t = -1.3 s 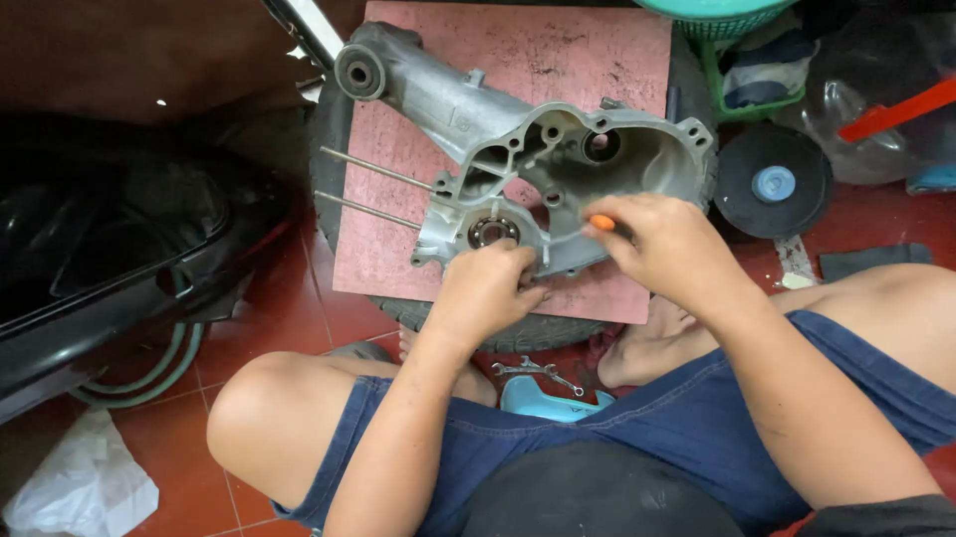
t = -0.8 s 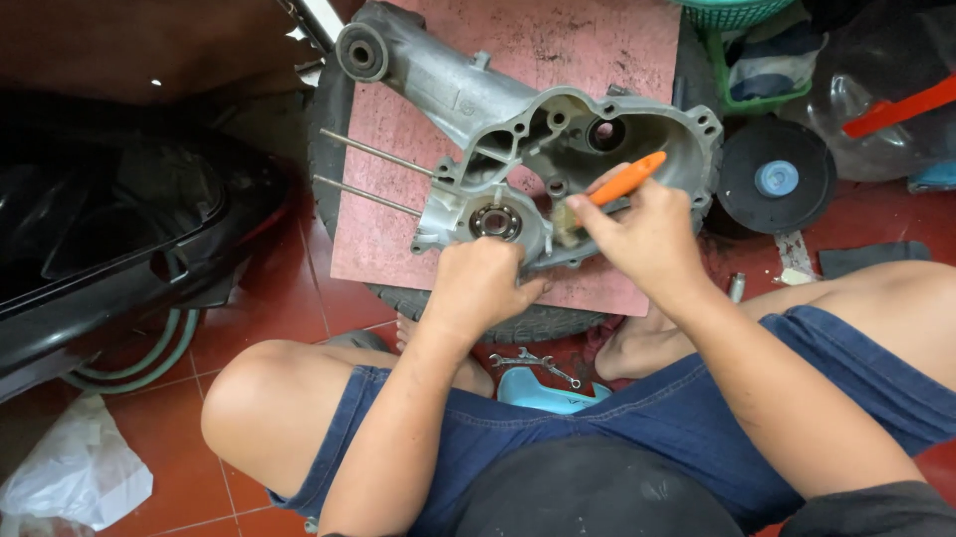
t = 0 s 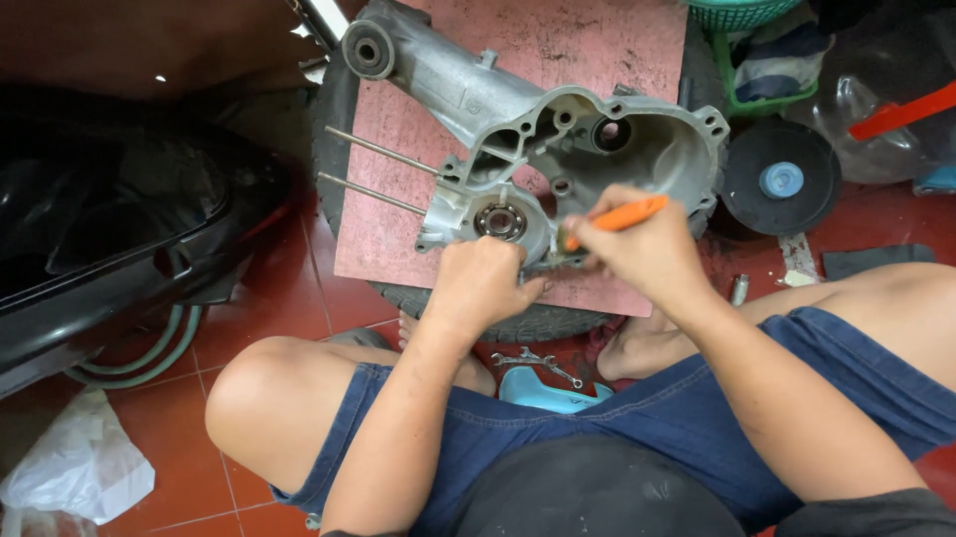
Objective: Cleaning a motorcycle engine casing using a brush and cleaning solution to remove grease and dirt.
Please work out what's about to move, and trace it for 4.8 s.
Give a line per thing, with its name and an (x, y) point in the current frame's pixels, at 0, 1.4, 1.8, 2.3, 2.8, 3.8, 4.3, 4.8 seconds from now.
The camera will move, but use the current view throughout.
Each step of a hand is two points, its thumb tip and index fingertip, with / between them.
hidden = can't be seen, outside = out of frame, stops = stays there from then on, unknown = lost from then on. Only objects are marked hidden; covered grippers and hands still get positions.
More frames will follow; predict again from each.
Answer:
right hand: (573, 230)/(580, 232) (598, 230)/(597, 232) (589, 220)/(597, 220) (586, 234)/(589, 234) (581, 222)/(590, 231) (568, 228)/(580, 233) (598, 222)/(604, 229) (586, 214)/(593, 219)

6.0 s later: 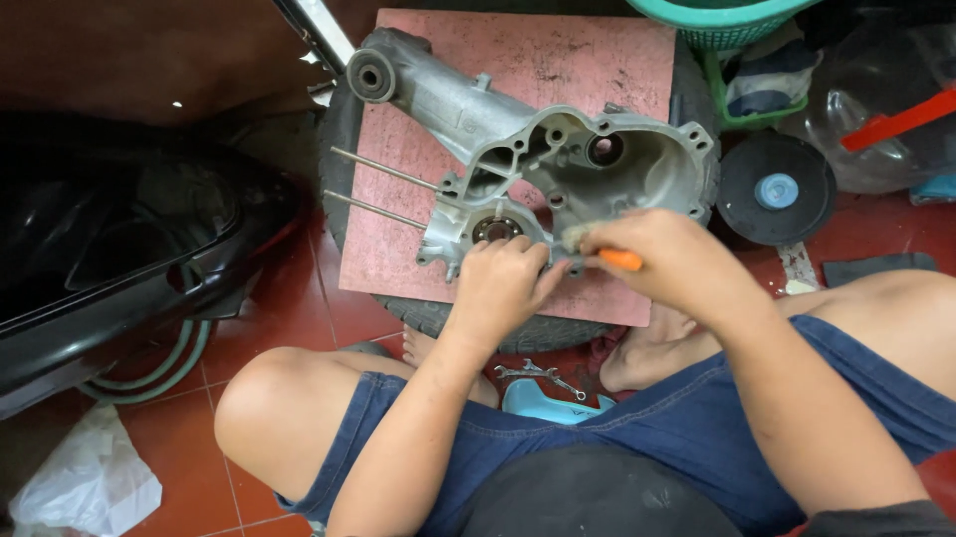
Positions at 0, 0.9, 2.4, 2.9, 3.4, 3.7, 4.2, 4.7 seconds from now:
orange-handled paintbrush: (608, 254) (609, 176) (609, 230) (616, 242) (617, 227) (611, 234) (601, 255) (603, 259)
left hand: (564, 263)/(536, 265) (560, 251)/(541, 264) (566, 245)/(532, 245) (578, 244)/(473, 174) (562, 249)/(492, 172) stops
right hand: (605, 263)/(591, 250) (583, 174)/(578, 160) (601, 252)/(587, 235) (617, 259)/(600, 237) (602, 243)/(593, 226) (594, 251)/(583, 230) (587, 282)/(566, 265) (601, 271)/(585, 248)

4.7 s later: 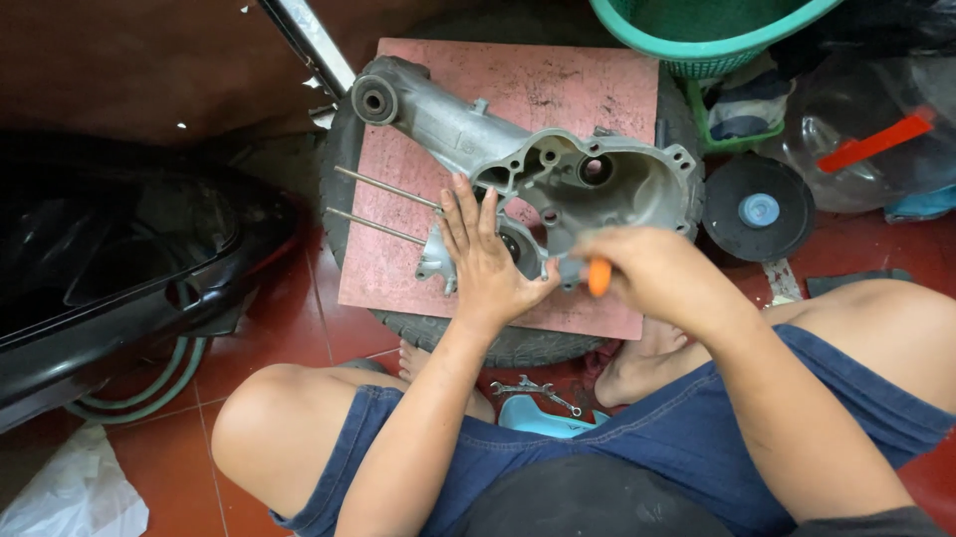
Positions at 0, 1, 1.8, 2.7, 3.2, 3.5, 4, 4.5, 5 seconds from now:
orange-handled paintbrush: (596, 270) (569, 286) (598, 224) (577, 235) (602, 221) (634, 227) (632, 249) (699, 226) (678, 258)
silver engine casing: (532, 180) (514, 171) (505, 177) (505, 176) (508, 175) (508, 172) (505, 171) (499, 170) (493, 166)
left hand: (556, 262)/(490, 185) (528, 260)/(472, 171) (514, 240)/(445, 197) (513, 238)/(446, 194) (514, 237)/(447, 194) (516, 236)/(450, 195) (514, 234)/(447, 192) (502, 234)/(440, 194) (501, 234)/(435, 182)
right hand: (594, 282)/(578, 260) (571, 267)/(555, 264) (575, 247)/(593, 224) (561, 230)/(591, 238) (569, 228)/(597, 228) (598, 233)/(629, 234) (604, 261)/(617, 265) (669, 230)/(675, 211) (648, 262)/(658, 266)

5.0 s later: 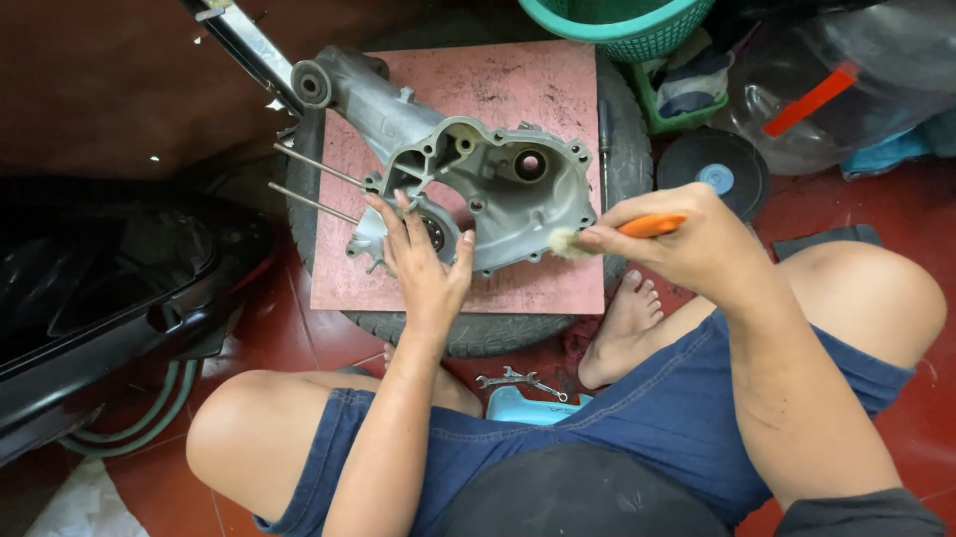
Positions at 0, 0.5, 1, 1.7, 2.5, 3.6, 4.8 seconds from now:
orange-handled paintbrush: (620, 231) (642, 195) (607, 236) (659, 227) (575, 173) (572, 246) (593, 152)
silver engine casing: (454, 167) (444, 168) (451, 172) (458, 177) (453, 180) (465, 184) (450, 162)
left hand: (470, 232)/(400, 187) (469, 244)/(390, 196) (454, 199)/(378, 162) (518, 201)/(487, 137) (405, 191)/(362, 177) (393, 165)/(381, 150) (444, 215)/(431, 195)
right hand: (593, 238)/(602, 241) (612, 198)/(609, 195) (576, 232)/(584, 238) (625, 225)/(627, 205) (627, 118)/(562, 155) (605, 212)/(543, 228) (633, 111)/(588, 150)

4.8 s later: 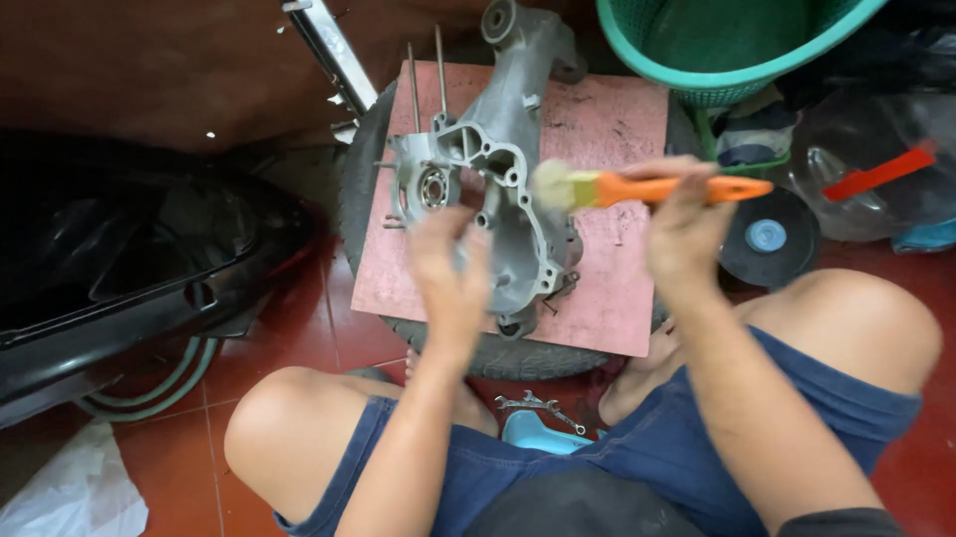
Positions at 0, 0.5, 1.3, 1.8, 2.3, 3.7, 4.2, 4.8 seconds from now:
orange-handled paintbrush: (645, 188) (643, 184) (572, 184) (565, 182) (641, 270) (759, 180) (655, 144) (622, 217)
silver engine casing: (497, 179) (487, 171) (486, 194) (494, 203) (557, 257) (558, 226) (554, 231) (543, 238)
left hand: (485, 230)/(474, 210) (569, 265)/(531, 285) (498, 305)/(470, 314) (483, 282)/(447, 307) (500, 266)/(455, 270) (454, 104)/(459, 163) (450, 110)/(474, 162) (453, 113)/(477, 159)
right hand: (694, 154)/(638, 184) (705, 136)/(642, 172) (587, 128)/(556, 143) (563, 134)/(558, 153) (665, 218)/(648, 237) (667, 195)/(691, 162) (601, 142)/(626, 120) (564, 244)/(569, 207)

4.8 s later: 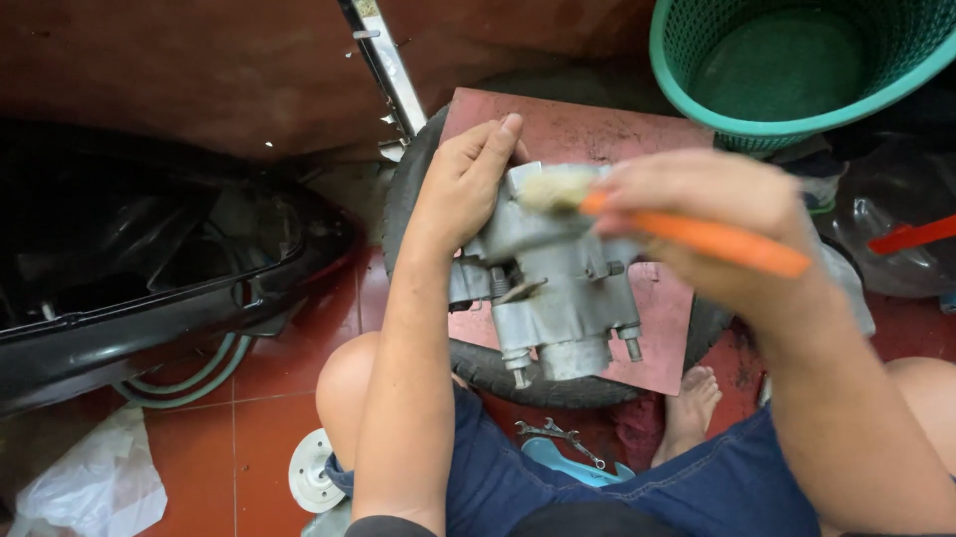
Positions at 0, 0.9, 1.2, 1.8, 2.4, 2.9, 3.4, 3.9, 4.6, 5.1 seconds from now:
orange-handled paintbrush: (657, 221) (711, 153) (716, 160) (712, 178) (718, 181) (740, 201) (709, 215) (719, 235) (687, 277) (696, 289)
silver engine casing: (575, 246) (585, 251) (590, 251) (592, 251) (582, 244) (584, 244) (586, 249) (585, 242) (596, 243) (599, 233)
left hand: (510, 125)/(524, 169) (546, 191)/(522, 181) (554, 191)/(518, 175) (554, 171)/(535, 153) (535, 161)/(536, 143) (521, 173)/(538, 140) (535, 187)/(544, 140) (539, 186)/(545, 151) (541, 183)/(545, 152) (541, 169)/(535, 133)
right hand: (601, 242)/(611, 207) (656, 161)/(680, 160) (655, 169)/(683, 164) (643, 190)/(682, 180) (649, 191)/(683, 180) (660, 206)/(693, 199) (638, 215)/(670, 206) (641, 264)/(667, 228) (641, 305)/(640, 282) (641, 295)/(647, 275)

